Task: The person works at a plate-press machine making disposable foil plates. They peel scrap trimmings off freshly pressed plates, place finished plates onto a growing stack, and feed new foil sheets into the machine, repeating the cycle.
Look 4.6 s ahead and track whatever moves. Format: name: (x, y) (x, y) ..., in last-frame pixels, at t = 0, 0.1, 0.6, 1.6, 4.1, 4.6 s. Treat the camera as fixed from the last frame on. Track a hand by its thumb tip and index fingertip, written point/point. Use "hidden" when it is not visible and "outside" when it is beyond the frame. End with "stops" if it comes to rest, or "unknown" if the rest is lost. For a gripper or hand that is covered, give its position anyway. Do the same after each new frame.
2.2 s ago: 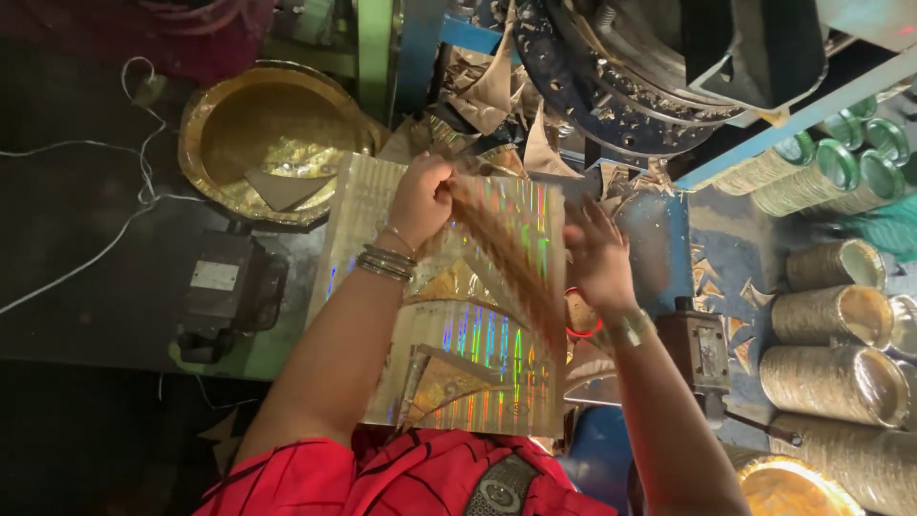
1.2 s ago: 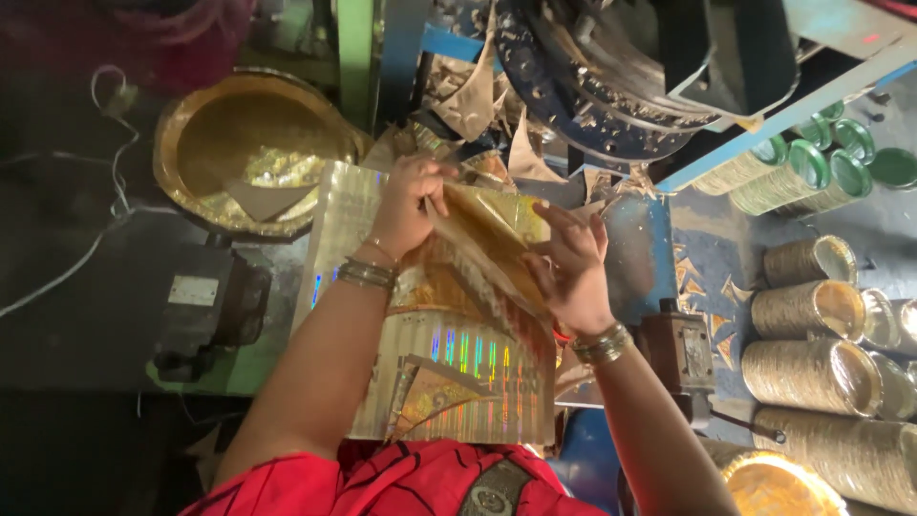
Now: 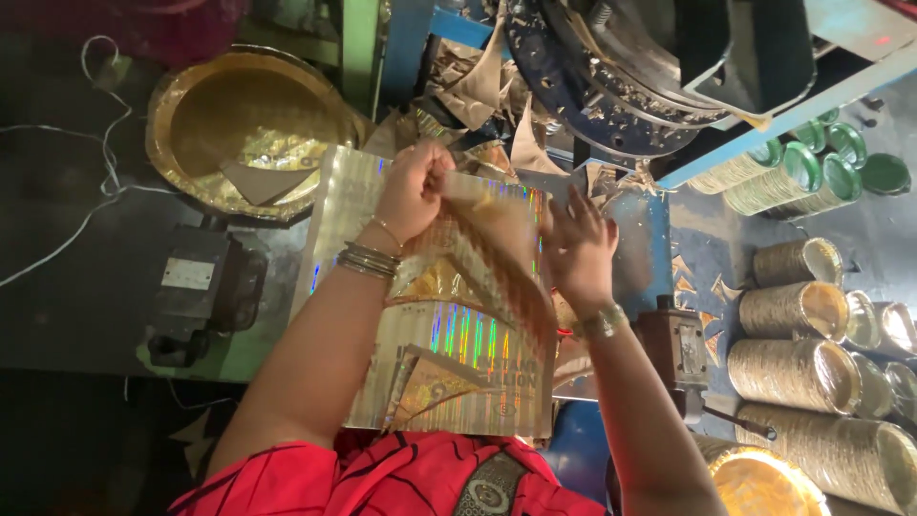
round gold foil plate: hidden hidden hidden hidden (610, 94) (600, 138)
black press control lever: (742, 423) (742, 423) (742, 423) (712, 444) hidden hidden
right hand: (543, 233)/(546, 210) (532, 239)/(537, 228) (606, 301)/(609, 281) (745, 467)/(736, 452) (526, 188)/(533, 170) (604, 231)/(615, 189)

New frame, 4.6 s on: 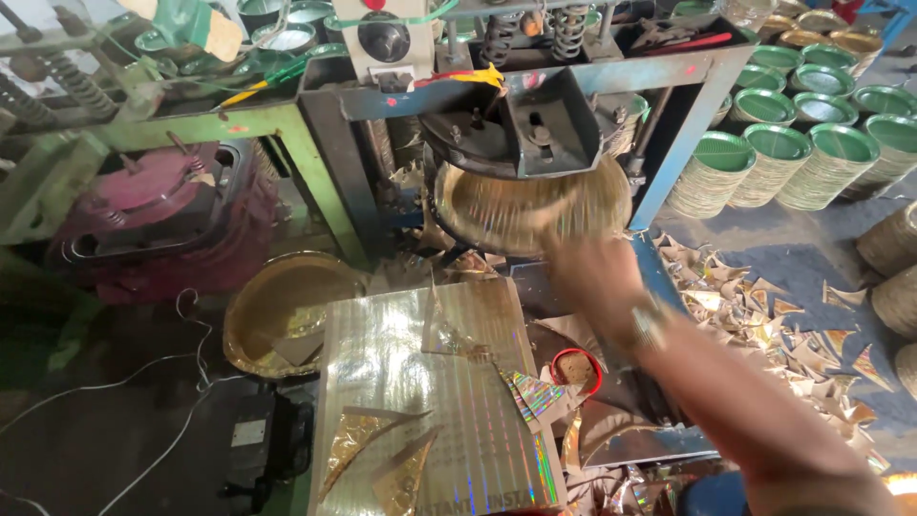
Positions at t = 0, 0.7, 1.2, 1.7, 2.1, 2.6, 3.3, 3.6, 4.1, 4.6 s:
holographic gold foil sheets: hidden (390, 502) (506, 405) (530, 280) (538, 192) (543, 181) (514, 188) (514, 188) hidden hidden
round gold foil plate: (530, 204) (538, 347) (538, 347) (538, 347) (538, 347) (538, 347) (528, 344) (534, 354) (650, 413) (730, 456)
black press control lever: hidden (773, 426) (773, 426) (771, 436) (770, 443) (770, 449) (765, 447) (752, 446) hidden hidden
triangular foil trimming: hidden (544, 245) (544, 245) (544, 245) (544, 245) (544, 245) (539, 251) (531, 265) (816, 381) hidden
right hand: (559, 263)/(554, 231) (594, 496)/(567, 473) (603, 380)/(583, 371) (652, 273)/(631, 263) (764, 386)/(758, 368) (804, 462)/(799, 444) (796, 452)/(788, 444) (774, 428)/(769, 416) (797, 403)/(791, 372) outside

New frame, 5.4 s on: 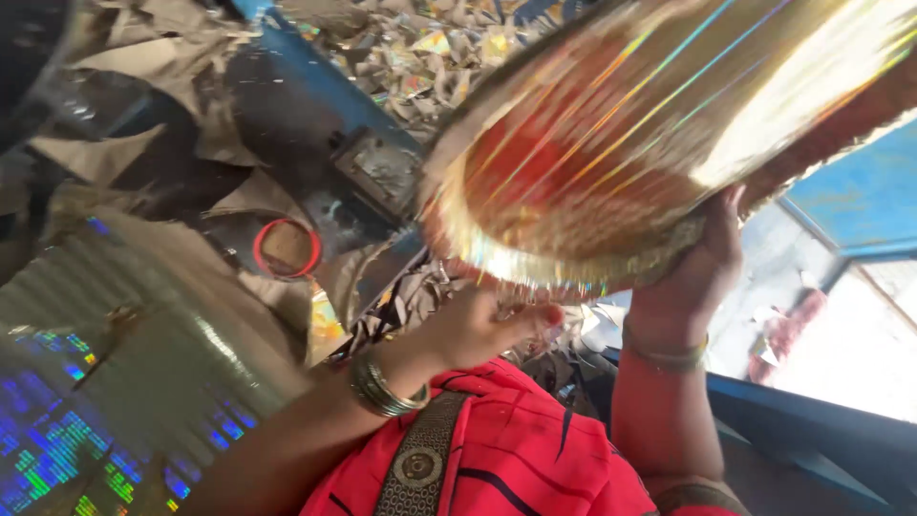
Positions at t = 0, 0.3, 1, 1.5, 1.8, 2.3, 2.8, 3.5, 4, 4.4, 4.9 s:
holographic gold foil sheets: (129, 387) (129, 387) (129, 387) (129, 387) (129, 387) (129, 387) (219, 350) (204, 366) (203, 380) (200, 382) (202, 367)
round gold foil plate: (659, 136) (778, 116) (658, 181) (623, 182) (190, 400) stops
left hand: (544, 322)/(554, 305) (579, 346)/(576, 313) (517, 329)/(521, 288) outside outside outside outside outside outside outside outside
right hand: (744, 191)/(726, 149) (776, 215)/(764, 198) (625, 212)/(648, 185) (581, 173)/(591, 146) (249, 393)/(196, 377) (335, 410)/(326, 382) (298, 264)/(301, 242) (85, 283)/(59, 256) (85, 312)/(72, 305) (70, 331)/(69, 323) (68, 285)/(43, 272)

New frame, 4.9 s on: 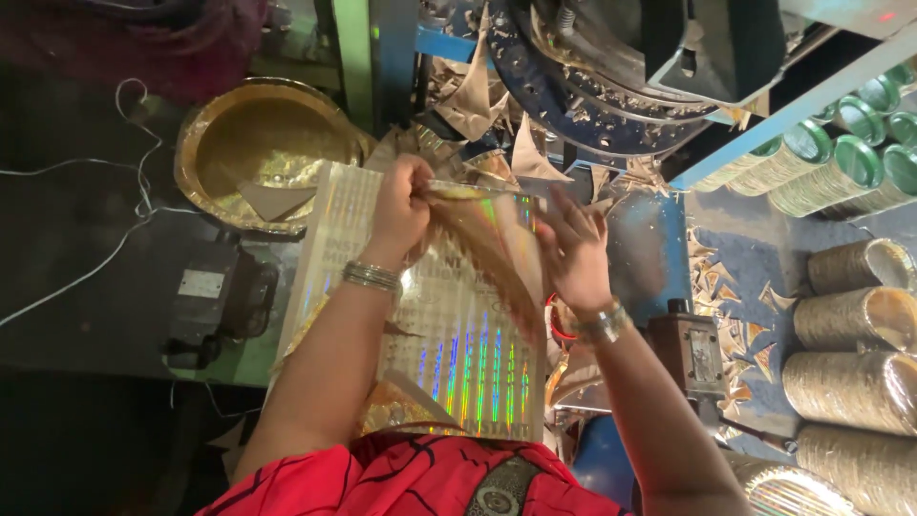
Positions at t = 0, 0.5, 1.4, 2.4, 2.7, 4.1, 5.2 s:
holographic gold foil sheets: (427, 304) (425, 300) (402, 301) (414, 309) (434, 307) hidden (165, 441)
black press control lever: (759, 434) (759, 434) (726, 453) (722, 384) (727, 380) hidden hidden
left hand: (417, 200)/(428, 189) (418, 199)/(425, 201) (416, 199)/(425, 177) (430, 204)/(442, 182) (445, 204)/(449, 186) unknown
right hand: (536, 236)/(535, 218) (522, 241)/(534, 211) (778, 478)/(772, 463) (722, 335)/(724, 333) (731, 336)/(730, 333) (601, 213)/(611, 190) (579, 133)/(603, 106)

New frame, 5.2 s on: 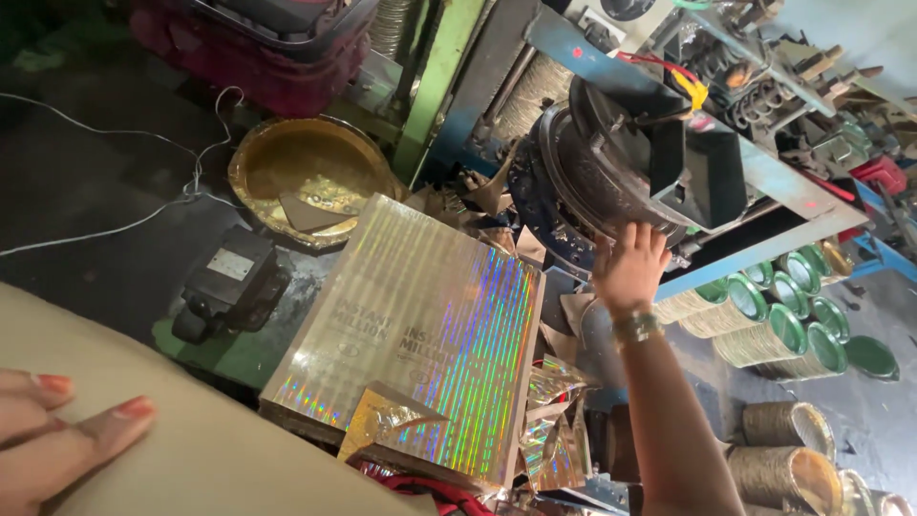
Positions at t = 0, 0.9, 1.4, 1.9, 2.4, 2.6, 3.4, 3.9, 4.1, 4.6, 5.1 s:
holographic gold foil sheets: (158, 437) (142, 425) (258, 362) (378, 402) (398, 432) (484, 385) (600, 296) (552, 316) (505, 336) (554, 340) (606, 219)
round gold foil plate: hidden (611, 186) (575, 281) (550, 350) (573, 431) stops
left hand: (143, 492)/(131, 413) (189, 459)/(171, 406) (296, 386)/(272, 400) (305, 395)/(290, 401) (267, 417)/(248, 413) (325, 337)/(326, 328) (488, 234)/(487, 232) (458, 276)/(461, 267) (387, 334)/(385, 317) (414, 345)/(413, 328) (532, 177)/(522, 172)
right hand: (600, 239)/(620, 223) (623, 230)/(639, 239) (502, 389)/(542, 332) (506, 419)/(539, 380) outside/(510, 463) (561, 452)/(556, 432) (714, 363)/(701, 337) (603, 391)/(584, 370) (568, 392)/(559, 374) (616, 407)/(617, 406) (716, 474)/(724, 456)

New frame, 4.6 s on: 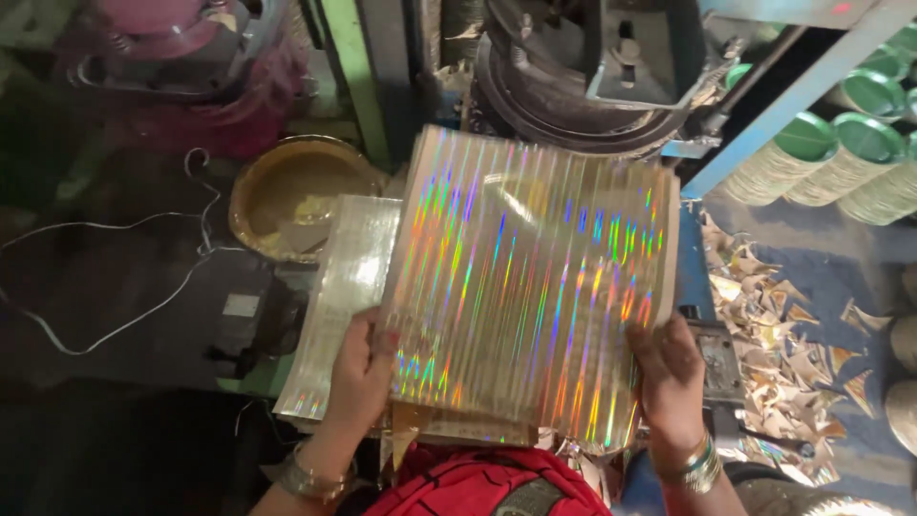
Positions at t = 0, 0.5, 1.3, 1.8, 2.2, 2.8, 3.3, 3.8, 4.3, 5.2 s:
holographic gold foil sheets: (530, 284) (581, 125) (603, 110) (603, 114) hidden hidden hidden hidden hidden hidden
round gold foil plate: (592, 370) (592, 370) (592, 370) (594, 343) (630, 368) outside outside outside outside outside
black press control lever: (781, 441) (762, 449) (742, 456) (761, 461) hidden hidden hidden hidden (788, 463) (788, 463)
bunch of foil trimmings: (605, 385) (605, 385) (605, 385) (605, 385) (605, 385) (605, 385) (605, 385) (605, 385) (593, 371) hidden
left hand: (398, 330)/(398, 313) (486, 115)/(478, 114) (485, 64)/(466, 71) (534, 289)/(516, 269) (571, 356)/(580, 317) outside outside (589, 329)/(606, 309) (471, 245)/(468, 226) (445, 242)/(453, 221)
right hand: (639, 331)/(642, 330) (784, 379)/(794, 354) (781, 474)/(773, 456) (808, 479)/(799, 466) (778, 412)/(826, 402) outside outside outside (586, 404)/(606, 370) (567, 330)/(578, 319)

